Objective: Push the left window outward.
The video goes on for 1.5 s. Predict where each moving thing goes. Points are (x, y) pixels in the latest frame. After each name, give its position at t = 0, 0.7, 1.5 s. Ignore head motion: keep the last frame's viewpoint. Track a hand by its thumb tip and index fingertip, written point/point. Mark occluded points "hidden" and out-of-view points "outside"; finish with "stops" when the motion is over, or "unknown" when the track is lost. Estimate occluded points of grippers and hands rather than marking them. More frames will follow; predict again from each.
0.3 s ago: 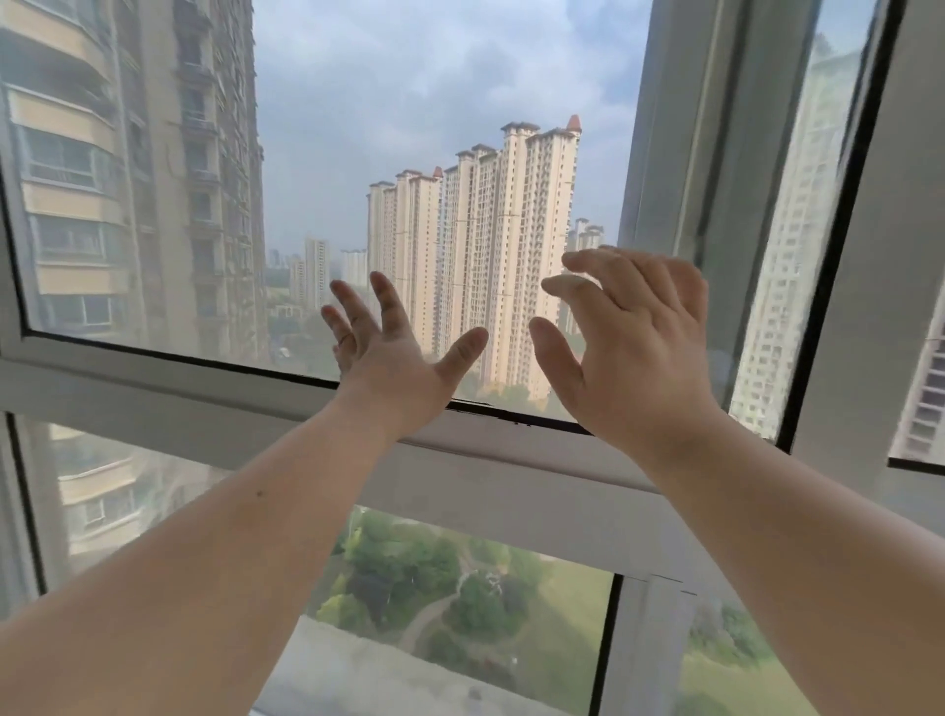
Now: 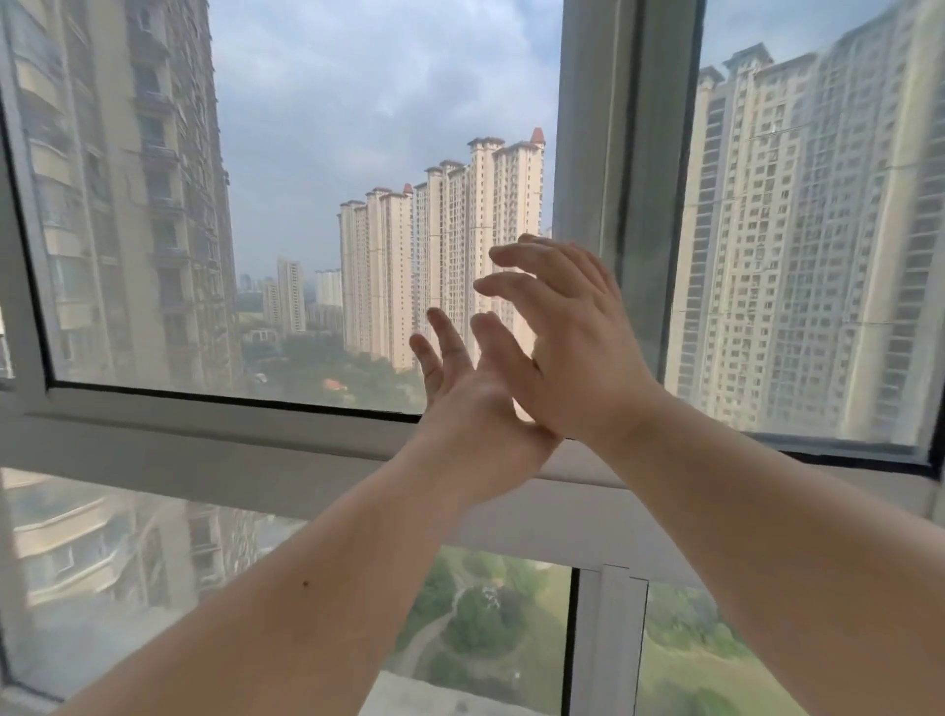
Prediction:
sliding glass window with gray frame: (480, 214) (596, 210) (744, 230)
left hand: (564, 401)/(524, 288) (461, 359)/(416, 278) (475, 298)/(429, 287)
right hand: (481, 306)/(485, 284) (510, 325)/(512, 251) (595, 328)/(618, 266)

